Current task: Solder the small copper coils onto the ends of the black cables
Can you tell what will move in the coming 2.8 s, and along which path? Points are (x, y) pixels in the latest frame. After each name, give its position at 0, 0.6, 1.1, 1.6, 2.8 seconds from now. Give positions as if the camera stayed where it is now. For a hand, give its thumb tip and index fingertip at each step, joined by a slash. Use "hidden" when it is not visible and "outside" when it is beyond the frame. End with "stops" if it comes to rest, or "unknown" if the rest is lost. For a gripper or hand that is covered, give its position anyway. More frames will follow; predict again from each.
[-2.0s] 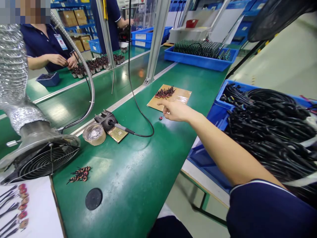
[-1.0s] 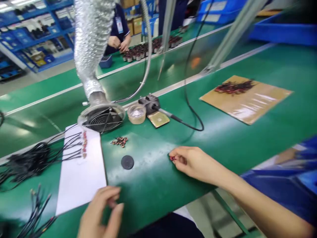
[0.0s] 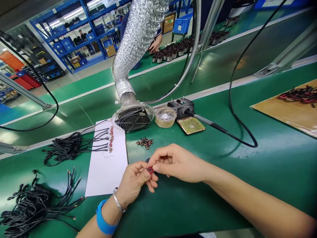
left hand: (151, 170)/(153, 172) (150, 170)/(153, 172) (151, 171)/(153, 174) (151, 171)/(152, 173) (152, 170)/(149, 166)
right hand: (153, 167)/(150, 170) (163, 159)/(149, 156) (163, 160)/(147, 151) (158, 168)/(157, 171) (162, 156)/(155, 163)

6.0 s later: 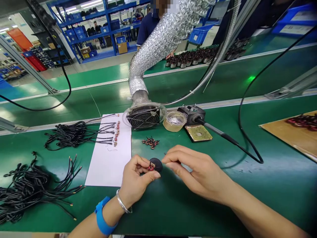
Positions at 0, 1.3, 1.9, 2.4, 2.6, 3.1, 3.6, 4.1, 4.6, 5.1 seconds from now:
small red copper coil: (151, 168) (152, 169) (153, 169) (155, 171) (155, 172) (154, 169) (154, 167) (160, 161) (156, 164) (156, 164)
left hand: (160, 174)/(147, 168) (161, 174)/(148, 169) (161, 174)/(150, 169) (160, 175)/(153, 171) (160, 174)/(153, 171) (158, 176)/(152, 173) (156, 173)/(147, 160) (153, 168)/(148, 155) (151, 169)/(153, 162) (157, 162)/(152, 169)
right hand: (170, 162)/(164, 166) (165, 166)/(157, 155) (168, 168)/(161, 160) (164, 171)/(164, 174) (164, 172)/(162, 173) (159, 167)/(157, 171) (160, 171)/(158, 169) (160, 163)/(160, 163) (159, 166)/(157, 165) (160, 162)/(157, 163)

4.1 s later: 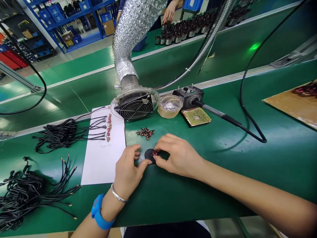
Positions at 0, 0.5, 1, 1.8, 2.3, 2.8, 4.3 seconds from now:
left hand: (149, 160)/(142, 148) (146, 161)/(148, 155) (152, 154)/(147, 162) (145, 157)/(146, 164) (150, 158)/(149, 157) (147, 160)/(147, 159) (151, 158)/(149, 166)
right hand: (155, 155)/(155, 155) (154, 157)/(153, 157) (155, 154)/(152, 155) (158, 154)/(158, 159) (160, 153)/(150, 154) (156, 153)/(154, 157) (155, 157)/(152, 161)

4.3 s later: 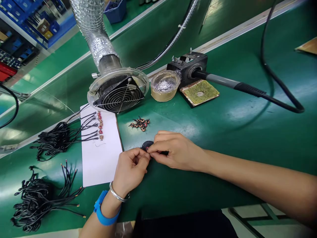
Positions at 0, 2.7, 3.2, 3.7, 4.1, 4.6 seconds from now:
soldering iron: (225, 83) hidden hidden hidden (169, 160) (169, 157)
black cable: hidden outside (97, 217) (137, 164) (139, 157) (140, 158)
thin solder wire: (62, 104) hidden hidden hidden (6, 97) (21, 103)
left hand: (148, 153)/(148, 161) outside (143, 184)/(139, 180) (138, 167)/(143, 176) (139, 155)/(141, 165) (139, 158)/(141, 159)

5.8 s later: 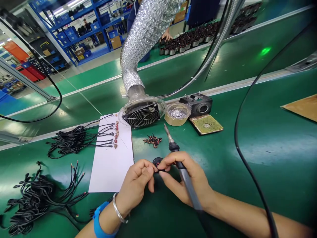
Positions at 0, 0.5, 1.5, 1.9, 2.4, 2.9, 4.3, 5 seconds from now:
soldering iron: (186, 177) (183, 181) (182, 182) (228, 179) (227, 172) (225, 177) (171, 175) (172, 178)
black cable: (159, 170) (155, 174) (154, 170) (154, 164) (155, 165) (154, 165) (153, 167) (157, 167)
thin solder wire: (94, 108) (99, 109) (97, 129) (104, 133) (105, 133) (107, 133) (105, 134) (106, 138)
left hand: (154, 165)/(156, 174) (158, 172)/(154, 180) (153, 167)/(152, 175) (150, 162)/(152, 166) (150, 162)/(153, 167) (151, 161)/(153, 168) (154, 163)/(153, 175) (158, 166)/(157, 177)
right hand: (162, 170)/(165, 164) (159, 176)/(160, 173) (169, 172)/(155, 172) (192, 168)/(184, 161) (187, 164)/(183, 161) (186, 168)/(182, 164) (159, 165)/(152, 166) (163, 173)/(154, 167)

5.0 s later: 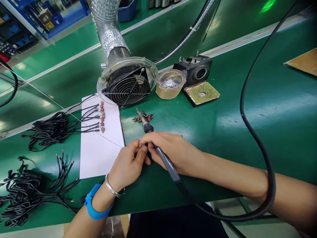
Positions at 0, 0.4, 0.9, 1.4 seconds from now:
soldering iron: (162, 155) (210, 168) (231, 175) (229, 178)
thin solder wire: (84, 124) (86, 126) (90, 128) (91, 128)
right hand: (153, 152)/(143, 148) (176, 148)/(164, 138) (188, 162)/(179, 155) (188, 162)/(179, 155)

